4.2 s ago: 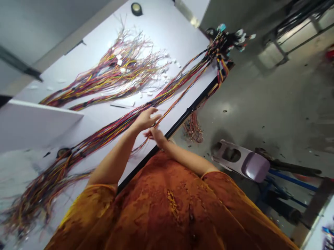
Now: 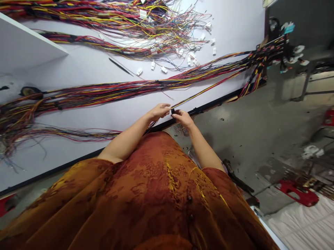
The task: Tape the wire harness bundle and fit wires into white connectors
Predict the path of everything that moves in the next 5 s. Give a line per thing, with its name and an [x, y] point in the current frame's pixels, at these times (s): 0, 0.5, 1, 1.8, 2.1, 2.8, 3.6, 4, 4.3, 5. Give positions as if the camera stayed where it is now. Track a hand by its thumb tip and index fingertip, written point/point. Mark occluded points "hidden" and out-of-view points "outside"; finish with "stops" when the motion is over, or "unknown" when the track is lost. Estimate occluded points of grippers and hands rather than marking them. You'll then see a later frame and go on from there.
black tape roll: [174, 112] [180, 107] [175, 115] [175, 115] [174, 116] [172, 112] [169, 101] [167, 98] [170, 105] [174, 110]
left hand: [174, 109]/[172, 107] [172, 109]/[174, 112] [174, 114]/[172, 115] [171, 113]/[169, 114] [172, 114]/[172, 115] [172, 108]/[169, 111] [172, 109]/[170, 113] [172, 109]/[171, 113] [173, 111]/[173, 116] [173, 108]/[171, 112]
right hand: [171, 115]/[172, 114] [180, 110]/[178, 110] [175, 119]/[176, 118] [175, 118]/[176, 117] [174, 118]/[175, 118] [172, 114]/[173, 115] [170, 111]/[170, 106] [172, 108]/[170, 106] [176, 108]/[178, 103] [171, 112]/[171, 118]

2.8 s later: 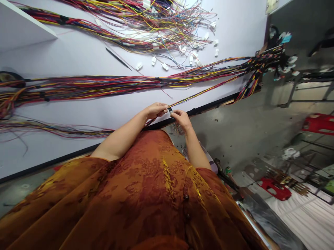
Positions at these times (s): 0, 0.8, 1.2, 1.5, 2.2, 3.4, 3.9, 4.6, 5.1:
black tape roll: [171, 111] [168, 100] [167, 97] [169, 104] [173, 110] [173, 104] [173, 104] [172, 106] [90, 138]
thin multicolored wire bundle: [161, 110] [161, 113] [162, 111] [162, 115] [163, 112] [124, 121] [94, 125] [103, 122] [88, 130]
left hand: [172, 109]/[168, 111] [172, 109]/[170, 113] [171, 109]/[170, 113] [173, 111]/[172, 116] [173, 108]/[170, 112] [52, 151]/[54, 147] [35, 139]/[47, 133] [56, 140]/[68, 138] [56, 143]/[67, 138]
right hand: [171, 114]/[172, 115] [170, 111]/[169, 105] [172, 109]/[170, 106] [176, 109]/[178, 103] [171, 112]/[170, 118] [130, 110]/[129, 114] [55, 131]/[52, 134] [156, 115]/[157, 110] [66, 150]/[75, 147]

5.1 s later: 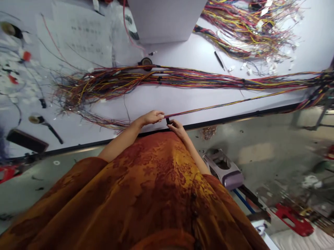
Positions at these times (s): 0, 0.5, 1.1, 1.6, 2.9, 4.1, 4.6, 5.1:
black tape roll: [168, 122] [168, 118] [164, 112] [163, 114] hidden [183, 115] stops
thin multicolored wire bundle: [193, 111] [194, 115] [194, 115] [192, 117] [189, 113] [202, 111] [200, 111] [193, 111]
left hand: [165, 118]/[166, 116] [163, 122]/[164, 124] [164, 123]/[164, 125] [164, 124]/[164, 125] [165, 118]/[163, 120] [164, 115]/[163, 121] [160, 121]/[158, 122] [145, 120]/[141, 122]
right hand: [167, 125]/[168, 125] [164, 122]/[164, 120] [166, 124]/[165, 118] [163, 119]/[163, 116] [154, 125]/[158, 125] [180, 115]/[181, 117] [168, 117]/[170, 117] [151, 119]/[153, 120]

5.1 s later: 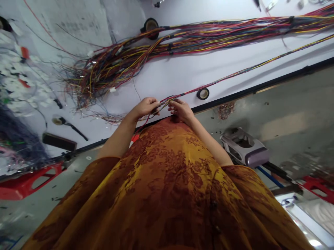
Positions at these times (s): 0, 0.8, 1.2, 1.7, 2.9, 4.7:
thin multicolored wire bundle: [222, 79] [219, 80] [218, 81] [219, 82] [224, 82] [218, 49]
left hand: [162, 104]/[158, 107] [163, 105]/[159, 108] [163, 109]/[160, 109] [162, 106]/[157, 108] [169, 108]/[165, 108] [134, 83]/[130, 76]
right hand: [169, 101]/[170, 102] [170, 103]/[172, 104] [170, 102]/[172, 104] [169, 106]/[171, 106] [168, 105]/[169, 108] [152, 87]/[154, 90]

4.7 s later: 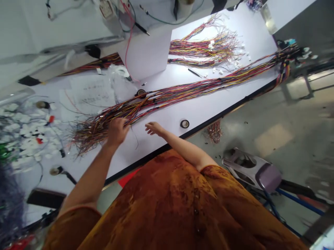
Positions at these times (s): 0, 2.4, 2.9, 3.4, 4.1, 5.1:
thin multicolored wire bundle: hidden [257, 114] [285, 129] [306, 131] [265, 128] [239, 137]
left hand: [130, 125]/[127, 121] [248, 109]/[239, 114] [326, 130]/[323, 137] outside [226, 162]/[218, 153] [190, 195]/[182, 191]
right hand: [144, 126]/[146, 127] [244, 141]/[244, 143] [280, 164]/[279, 167] outside/[329, 173] [255, 128]/[245, 132] [204, 172]/[196, 170]

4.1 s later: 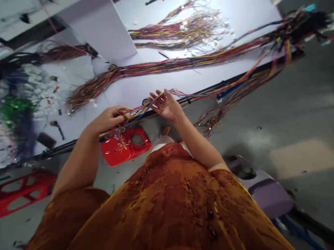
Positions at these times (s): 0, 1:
thin multicolored wire bundle: [185, 96] [166, 106]
left hand: [128, 119]/[132, 114] [112, 152]/[110, 149]
right hand: [160, 89]/[155, 94] [124, 133]/[122, 132]

